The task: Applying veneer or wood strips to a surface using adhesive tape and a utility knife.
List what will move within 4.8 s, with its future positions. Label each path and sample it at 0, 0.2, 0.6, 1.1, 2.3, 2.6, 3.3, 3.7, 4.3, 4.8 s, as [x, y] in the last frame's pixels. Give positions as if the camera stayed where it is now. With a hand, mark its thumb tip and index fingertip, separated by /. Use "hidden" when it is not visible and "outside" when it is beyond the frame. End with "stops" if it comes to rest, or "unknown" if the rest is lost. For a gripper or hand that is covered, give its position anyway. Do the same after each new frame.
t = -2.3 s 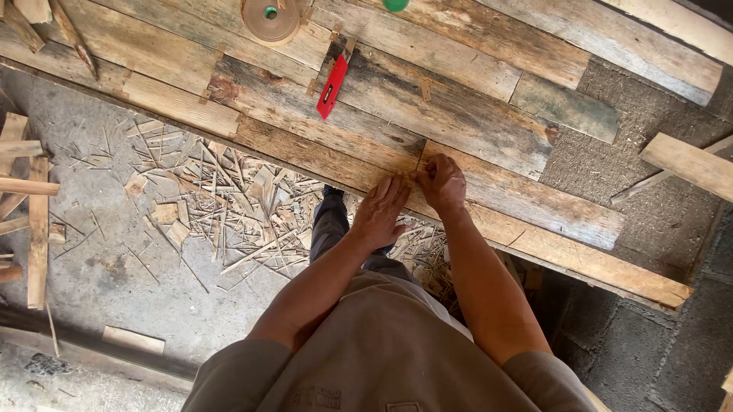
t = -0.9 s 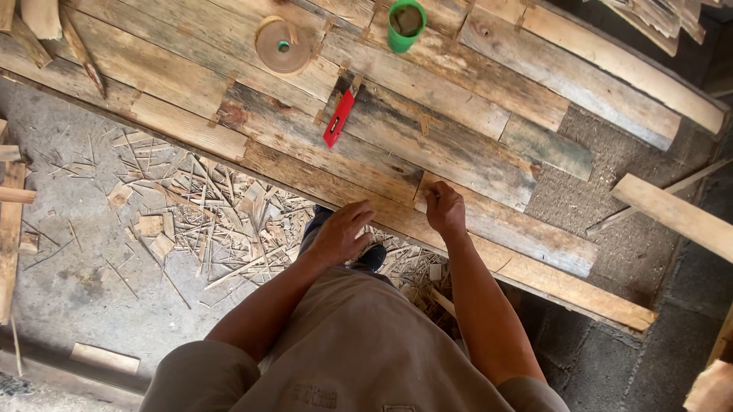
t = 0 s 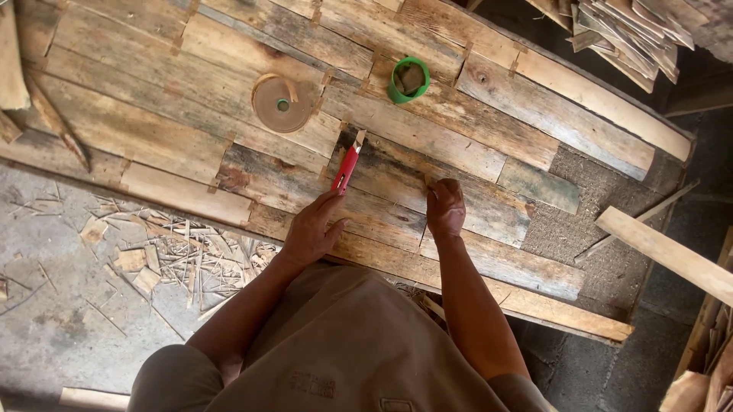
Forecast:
short strip of brown paper tape: [429, 183] [435, 181] [405, 144] [402, 102] [399, 82] [396, 76] [408, 82] [401, 83] [405, 81] [403, 77]
left hand: [346, 221]/[342, 193] [364, 201]/[362, 177] [403, 144]/[401, 140] [401, 105]/[400, 105] [396, 89]/[394, 69] [400, 89]/[396, 62] [387, 83]/[375, 67] [404, 92]/[385, 85] [395, 77]/[379, 72] [402, 86]/[394, 55]
right hand: [430, 191]/[431, 186] [436, 179]/[435, 181] [416, 152]/[414, 153] [413, 113]/[412, 114] [409, 99]/[411, 92] [404, 98]/[406, 98] [416, 97]/[432, 92] [408, 97]/[426, 89] [416, 98]/[433, 89] [422, 96]/[431, 81]

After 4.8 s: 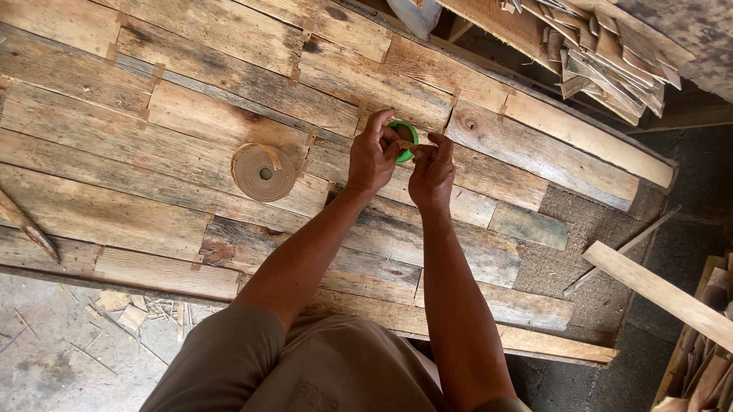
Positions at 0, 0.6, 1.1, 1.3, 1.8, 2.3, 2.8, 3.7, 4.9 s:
short strip of brown paper tape: [407, 145] [397, 140] [391, 140] [394, 150] [431, 218] [427, 268] [424, 264] [422, 260] [416, 256]
left hand: [401, 141]/[392, 110] [391, 137]/[375, 110] [383, 136]/[371, 114] [382, 146]/[366, 128] [419, 216]/[403, 199] [405, 302]/[410, 284] [408, 295]/[417, 274] [418, 293]/[416, 263] [414, 292]/[410, 262]
right hand: [421, 151]/[431, 135] [424, 171]/[417, 129] [404, 182]/[402, 132] [408, 163]/[416, 147] [445, 208]/[442, 208] [425, 254]/[428, 251] [419, 247]/[421, 243] [419, 243]/[423, 241] [410, 241]/[432, 232]

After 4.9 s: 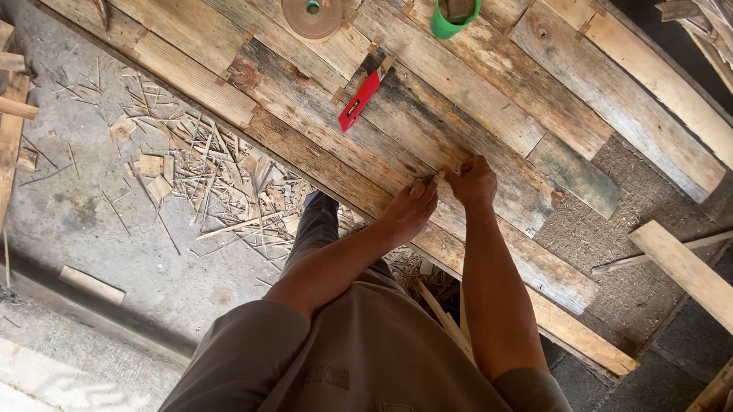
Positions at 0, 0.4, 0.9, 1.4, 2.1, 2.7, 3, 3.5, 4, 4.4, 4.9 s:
left hand: [427, 226]/[432, 190] [423, 224]/[430, 192] [425, 230]/[430, 190] [424, 230]/[432, 188] [420, 237]/[431, 185] [336, 205]/[331, 175] [346, 144]/[332, 115] [349, 149]/[343, 123] [312, 161]/[305, 139] [335, 122]/[327, 104] [340, 123]/[334, 105]
right hand: [440, 172]/[466, 172] [442, 167]/[463, 175] [437, 168]/[465, 172] [435, 173]/[462, 171] [435, 183]/[466, 170] [438, 186]/[459, 174] [442, 177]/[465, 171] [373, 124]/[372, 96] [365, 114]/[369, 87] [373, 108]/[381, 93] [374, 110]/[383, 91]

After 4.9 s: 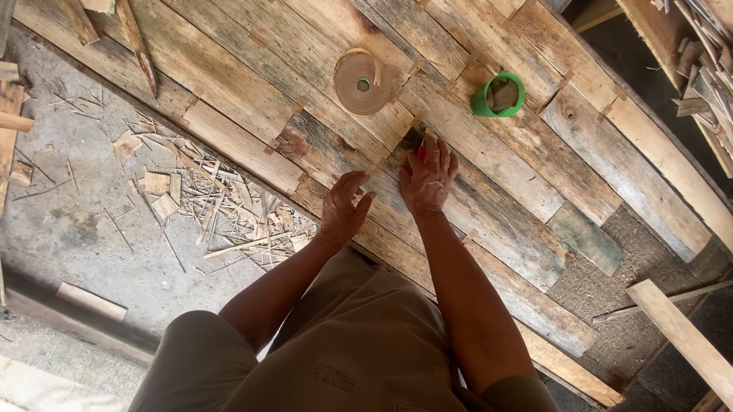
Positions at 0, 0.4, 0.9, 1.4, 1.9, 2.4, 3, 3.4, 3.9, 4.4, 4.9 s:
short strip of brown paper tape: hidden [413, 151] [426, 154] [438, 149] [457, 132] [470, 121] [473, 118] [471, 120] [478, 123] [478, 119] [472, 113]
left hand: [372, 192]/[367, 174] [378, 182]/[375, 169] [417, 141]/[419, 150] [434, 147]/[437, 138] [455, 123]/[458, 118] [472, 114]/[469, 113] [473, 114]/[461, 85] [474, 117]/[449, 100] [470, 101]/[460, 85] [475, 112]/[476, 92] [466, 107]/[467, 88]
right hand: [399, 171]/[409, 154] [424, 152]/[430, 145] [437, 159]/[437, 152] [443, 162]/[444, 150] [465, 140]/[470, 130] [473, 130]/[473, 128] [476, 122]/[500, 126] [475, 128]/[497, 125] [485, 133]/[503, 130] [489, 127]/[507, 118] [455, 154]/[473, 108]

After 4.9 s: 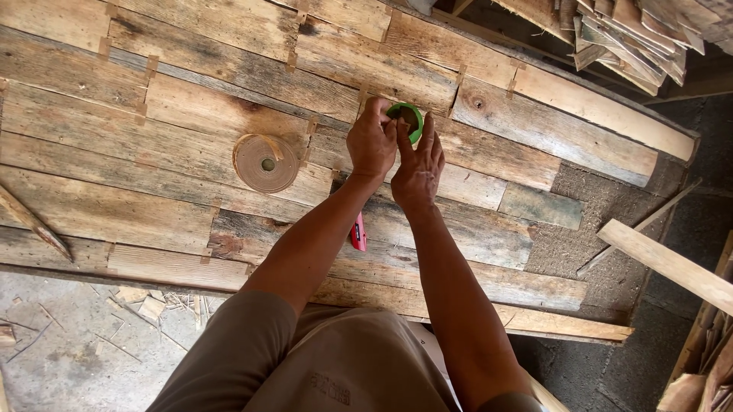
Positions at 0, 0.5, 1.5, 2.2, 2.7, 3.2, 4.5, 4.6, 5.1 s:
short strip of brown paper tape: [401, 124] [402, 146] [531, 235] [496, 216] [489, 213] [488, 211] [481, 201] [483, 202] [490, 214]
left hand: [393, 119]/[385, 104] [394, 142]/[383, 126] [417, 245]/[415, 236] [467, 257]/[471, 236] [470, 245]/[474, 223] [472, 250]/[479, 218] stops
right hand: [403, 166]/[400, 119] [411, 154]/[423, 143] [534, 240]/[534, 238] [491, 210]/[493, 207] [483, 204]/[484, 203] [478, 202]/[480, 200] [469, 188]/[487, 192] [469, 190]/[487, 191] [470, 198]/[490, 193]

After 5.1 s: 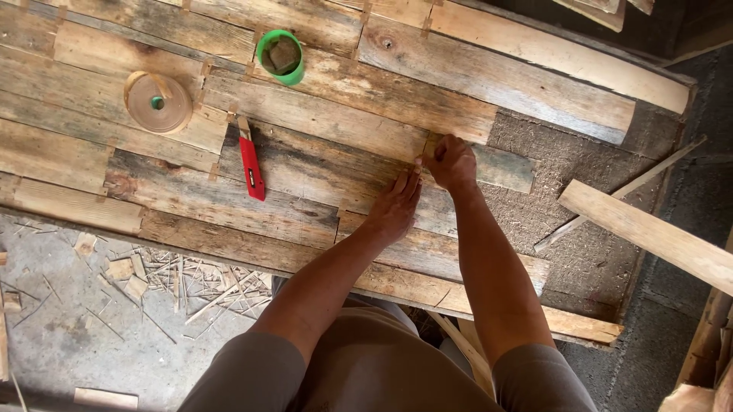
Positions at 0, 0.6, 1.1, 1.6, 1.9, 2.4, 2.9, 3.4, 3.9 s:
red utility knife: [251, 166] [251, 166] [251, 166] [251, 166] [251, 166] [251, 166] [251, 165] [287, 158] [274, 163]
left hand: [415, 220]/[418, 178] [415, 222]/[419, 173] [380, 203]/[353, 170] [307, 271]/[263, 246] [308, 285]/[269, 257] [272, 304]/[259, 267] [239, 311]/[238, 284] [209, 327]/[203, 323] [204, 318]/[207, 317]
right hand: [416, 160]/[441, 155] [421, 158]/[436, 153] [414, 173]/[436, 148] [420, 189]/[441, 156] [423, 206]/[434, 170] [318, 204]/[320, 195] [249, 193]/[268, 168] [285, 169]/[292, 162] [266, 164]/[273, 161]

